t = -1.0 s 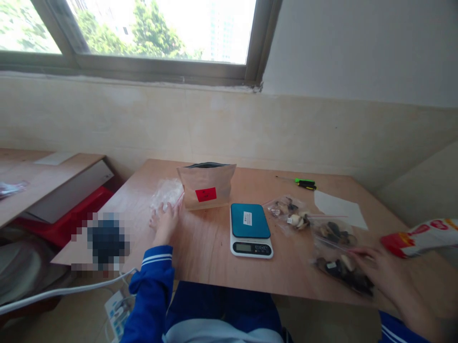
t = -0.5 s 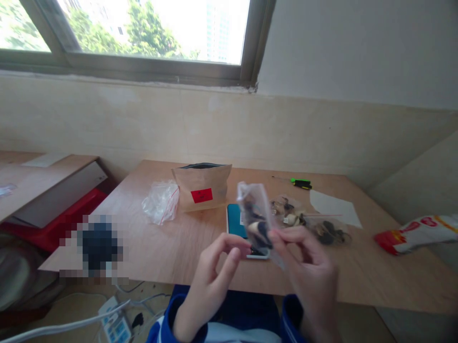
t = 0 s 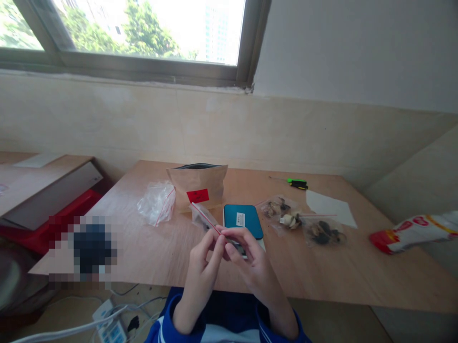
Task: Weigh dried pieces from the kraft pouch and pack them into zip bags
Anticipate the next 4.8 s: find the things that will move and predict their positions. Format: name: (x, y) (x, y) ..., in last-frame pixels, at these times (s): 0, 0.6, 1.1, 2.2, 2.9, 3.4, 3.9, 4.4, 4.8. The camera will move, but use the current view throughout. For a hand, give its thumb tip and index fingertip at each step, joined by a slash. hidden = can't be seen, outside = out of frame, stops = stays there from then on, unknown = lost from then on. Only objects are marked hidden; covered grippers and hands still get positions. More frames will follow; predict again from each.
clear zip bag with red seal: (213, 229) (224, 239) (211, 230) (213, 237) (244, 233) (230, 235) (226, 236) (215, 236) (213, 237)
left hand: (225, 239)/(229, 243) (234, 242)/(234, 257) (221, 235)/(225, 251) (223, 239)/(219, 260) (217, 233)/(224, 231) (216, 230)/(222, 226) (210, 228)/(218, 226) (200, 222)/(207, 226) (197, 221)/(206, 225)
right hand: (229, 244)/(221, 233) (234, 238)/(232, 242) (223, 247)/(220, 242) (225, 242)/(224, 249) (269, 220)/(268, 223) (243, 231)/(242, 234) (220, 243)/(219, 221) (222, 254)/(215, 237) (216, 255)/(208, 239)

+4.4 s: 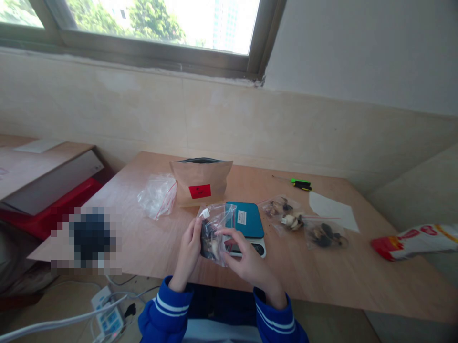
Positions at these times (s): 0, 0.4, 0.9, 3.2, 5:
clear zip bag with red seal: (216, 233) (214, 234) (206, 229) (194, 226) (205, 227)
bunch of dark and pale dried pieces: hidden (215, 241) (213, 229) hidden hidden
left hand: (201, 218)/(208, 222) (199, 217)/(207, 221) (191, 213)/(204, 219) (180, 214)/(193, 219) (189, 217)/(192, 213)
right hand: (223, 252)/(216, 234) (216, 252)/(209, 236) (212, 242)/(211, 226) (206, 169)/(206, 177) (201, 254)/(190, 240)

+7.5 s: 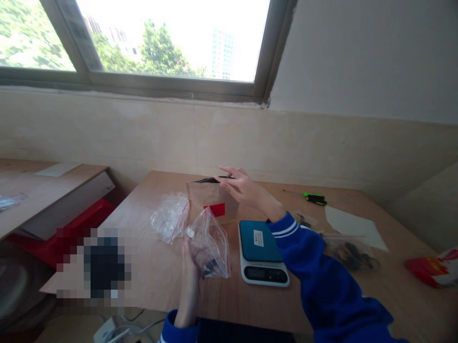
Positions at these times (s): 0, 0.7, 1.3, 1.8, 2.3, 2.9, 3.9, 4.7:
clear zip bag with red seal: (209, 247) (216, 243) (189, 234) (168, 213) (174, 211) (174, 213) stops
clear zip bag with red seal: (353, 255) (353, 255) (353, 255) (353, 255) (353, 255) (353, 255) (349, 262) (249, 283)
dark dried pieces: hidden (216, 263) (228, 210) (227, 180) hidden hidden hidden hidden
left hand: (189, 237)/(194, 234) (198, 237)/(199, 228) (166, 231)/(172, 223) (152, 208)/(154, 207) (174, 209)/(172, 199) (176, 213)/(177, 211) (221, 246)/(226, 246) (242, 262)/(234, 275)
right hand: (221, 185)/(213, 180) (223, 265)/(201, 264) (232, 210)/(229, 202) (220, 181)/(218, 177) (228, 190)/(223, 187) (246, 185)/(241, 176) (344, 258)/(335, 250) (285, 305)/(261, 297)

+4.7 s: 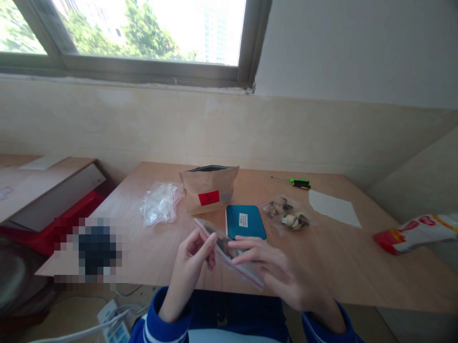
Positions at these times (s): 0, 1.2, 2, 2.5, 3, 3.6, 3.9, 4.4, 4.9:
clear zip bag with red seal: (226, 253) (226, 240) (217, 232) (217, 236) (215, 236) (213, 233) (209, 231) (196, 225) (190, 225)
bunch of dark and tan dried pieces: hidden hidden hidden hidden hidden (224, 237) (223, 232) (228, 194) (213, 155)
left hand: (218, 235)/(212, 247) (206, 247)/(204, 261) (201, 235)/(204, 225) (201, 232)/(211, 228) (199, 230)/(209, 228) (197, 228)/(208, 226) (193, 228)/(203, 224) (182, 226)/(192, 225) (173, 226)/(184, 226)
right hand: (254, 268)/(233, 262) (245, 219)/(247, 223) (221, 239)/(214, 224) (220, 247)/(214, 233) (221, 251)/(216, 243) (226, 241)/(216, 227) (224, 240)/(212, 224) (234, 193)/(227, 177) (218, 156)/(206, 144)

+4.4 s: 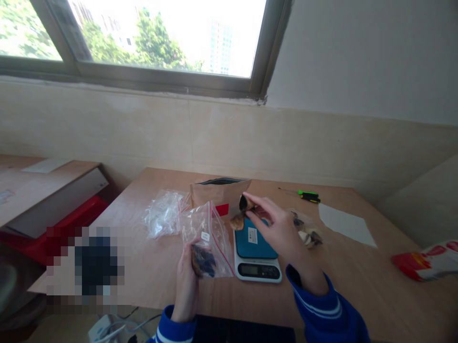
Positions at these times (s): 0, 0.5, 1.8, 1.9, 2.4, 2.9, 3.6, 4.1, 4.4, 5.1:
clear zip bag with red seal: (205, 243) (199, 243) (200, 247) (200, 247) (199, 247) (201, 246) (214, 245) (215, 248) (212, 245) (195, 243)
bunch of dark and tan dried pieces: (242, 212) (226, 168) (229, 176) (227, 176) hidden hidden hidden hidden hidden hidden
bunch of dark and tan dried pieces: hidden hidden hidden hidden hidden hidden hidden (215, 256) (214, 259) (236, 220)
left hand: (190, 243)/(199, 241) (181, 244)/(191, 242) (183, 245)/(193, 245) (183, 245)/(193, 245) (184, 246)/(194, 245) (183, 244)/(194, 241) (197, 243)/(200, 231) (202, 242)/(203, 231) (195, 240)/(201, 231) (175, 241)/(182, 229)
right hand: (248, 211)/(241, 193) (232, 169)/(220, 157) (226, 182)/(229, 172) (225, 182)/(229, 172) (228, 185)/(223, 186) (233, 191)/(226, 188) (214, 256)/(218, 250) (209, 269)/(203, 259) (209, 278)/(204, 261) (235, 223)/(229, 212)

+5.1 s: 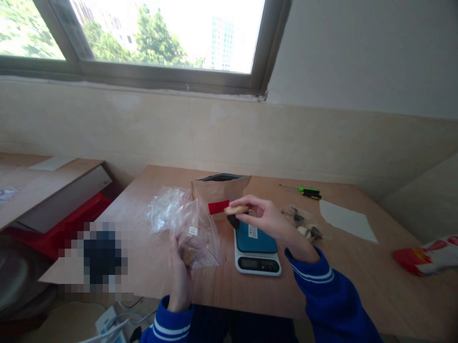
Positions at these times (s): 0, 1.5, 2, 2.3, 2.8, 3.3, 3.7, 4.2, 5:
clear zip bag with red seal: (196, 236) (200, 235) (201, 233) (175, 231) (165, 205) (167, 208) (173, 209) stops
clear zip bag with red seal: (293, 215) (293, 215) (293, 215) (293, 215) (293, 215) (293, 215) (308, 226) (403, 231) (262, 260)
small brown dried piece: hidden hidden (197, 252) (233, 178) hidden hidden hidden hidden hidden
left hand: (177, 234)/(184, 224) (174, 239)/(184, 222) (179, 235)/(188, 220) (149, 236)/(161, 222) (149, 199)/(144, 203) (177, 216)/(178, 212) (187, 227)/(190, 224) (232, 244)/(233, 238) (249, 255)/(240, 261)
right hand: (235, 217)/(229, 206) (213, 233)/(207, 236) (203, 246)/(199, 249) (237, 175)/(238, 173) (241, 178)/(232, 174) (291, 232)/(293, 218) (298, 230)/(294, 219) (329, 212)/(322, 211) (258, 252)/(250, 244)

